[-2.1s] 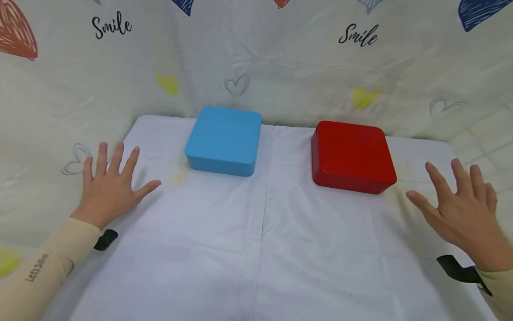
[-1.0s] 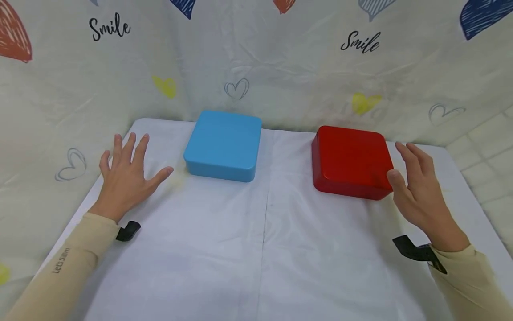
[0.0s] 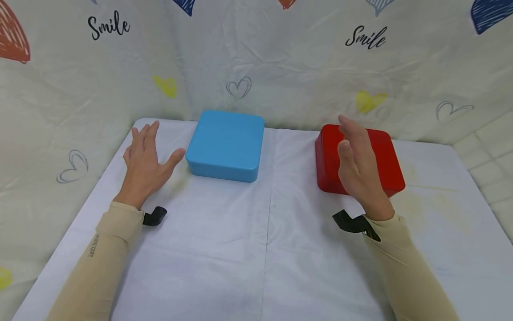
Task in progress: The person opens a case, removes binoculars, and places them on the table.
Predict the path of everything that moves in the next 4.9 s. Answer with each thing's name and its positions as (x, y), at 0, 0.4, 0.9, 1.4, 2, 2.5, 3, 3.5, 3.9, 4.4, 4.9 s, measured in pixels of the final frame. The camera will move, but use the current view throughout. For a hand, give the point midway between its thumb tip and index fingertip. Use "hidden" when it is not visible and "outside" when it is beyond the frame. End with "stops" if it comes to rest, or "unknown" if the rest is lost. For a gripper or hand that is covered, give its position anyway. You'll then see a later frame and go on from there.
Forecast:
left hand: (176, 137) (176, 134) (174, 134) (176, 136) (191, 145) (199, 148) (200, 152) (201, 153) stops
right hand: (344, 127) (319, 120) (281, 121) (269, 126) (267, 136) (260, 148) (259, 151) (259, 152) (261, 152) stops

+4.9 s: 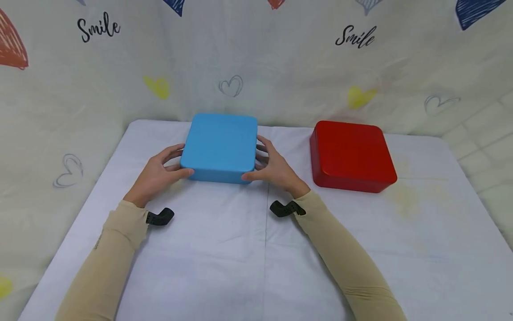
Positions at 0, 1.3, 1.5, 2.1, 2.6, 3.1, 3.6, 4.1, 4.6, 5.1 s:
blue tin case base: (220, 161) (217, 175) (217, 178) (217, 183) (217, 185) (215, 187) (216, 190) (216, 195) (215, 199) (215, 201)
blue tin lid: (220, 142) (218, 155) (218, 158) (217, 164) (217, 166) (215, 168) (216, 170) (216, 176) (215, 181) (215, 183)
left hand: (194, 157) (191, 169) (190, 172) (189, 179) (189, 182) (188, 183) (189, 186) (188, 192) (186, 197) (186, 200)
right hand: (255, 154) (254, 169) (254, 172) (254, 179) (255, 181) (253, 183) (254, 186) (255, 192) (255, 196) (255, 200)

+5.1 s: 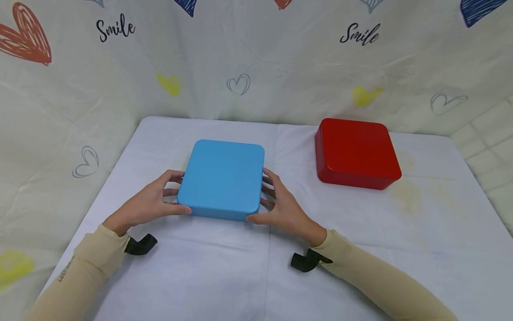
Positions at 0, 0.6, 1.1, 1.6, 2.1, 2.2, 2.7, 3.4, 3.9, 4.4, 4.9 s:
blue tin case base: (222, 193) (220, 196) (220, 198) (217, 199) (218, 198) (218, 198) (218, 198) (215, 202) stops
blue tin lid: (222, 175) (221, 177) (220, 180) (218, 183) (219, 183) (219, 183) (218, 185) (216, 189) stops
left hand: (194, 192) (192, 195) (191, 197) (189, 200) (190, 178) (193, 173) (196, 169) (193, 174) stops

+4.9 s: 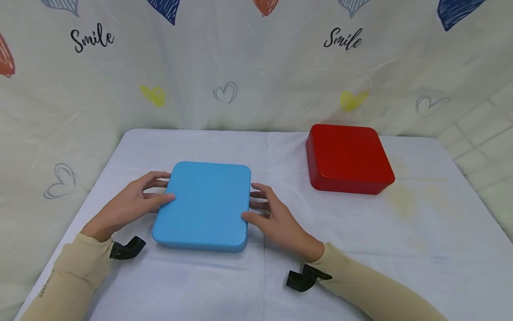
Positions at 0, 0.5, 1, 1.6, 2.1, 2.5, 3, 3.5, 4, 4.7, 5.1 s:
right hand: (253, 199) (256, 186) stops

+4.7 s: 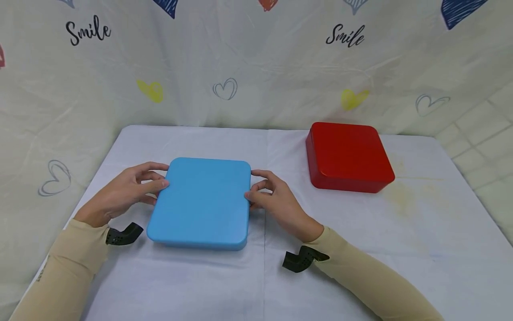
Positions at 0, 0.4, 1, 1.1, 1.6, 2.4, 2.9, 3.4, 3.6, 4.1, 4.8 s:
blue tin lid: (201, 199) (201, 198) (202, 197) (203, 196) (201, 190) (198, 180) (199, 172) (199, 166) (200, 163) (201, 157) (202, 146)
left hand: (174, 177) (173, 176) (173, 175) (174, 174) (171, 167) (167, 157) (166, 149) (167, 143) (167, 140) (170, 137) (170, 129)
right hand: (255, 182) (256, 182) (256, 180) (257, 179) (256, 173) (253, 161) (252, 153) (251, 147) (251, 145) (251, 138) (251, 127)

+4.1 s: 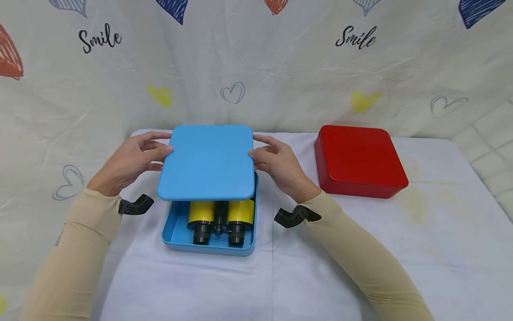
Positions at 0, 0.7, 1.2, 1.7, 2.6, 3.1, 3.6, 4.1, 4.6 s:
blue tin lid: (208, 161) (210, 151) (209, 145) (212, 141) (219, 135) (222, 134) (224, 137) (223, 136) (225, 142)
left hand: (178, 141) (178, 134) (177, 128) (180, 125) (189, 123) (193, 124) (197, 129) (198, 130) (199, 136)
right hand: (259, 142) (259, 131) (257, 126) (259, 123) (264, 120) (265, 121) (265, 125) (264, 123) (263, 132)

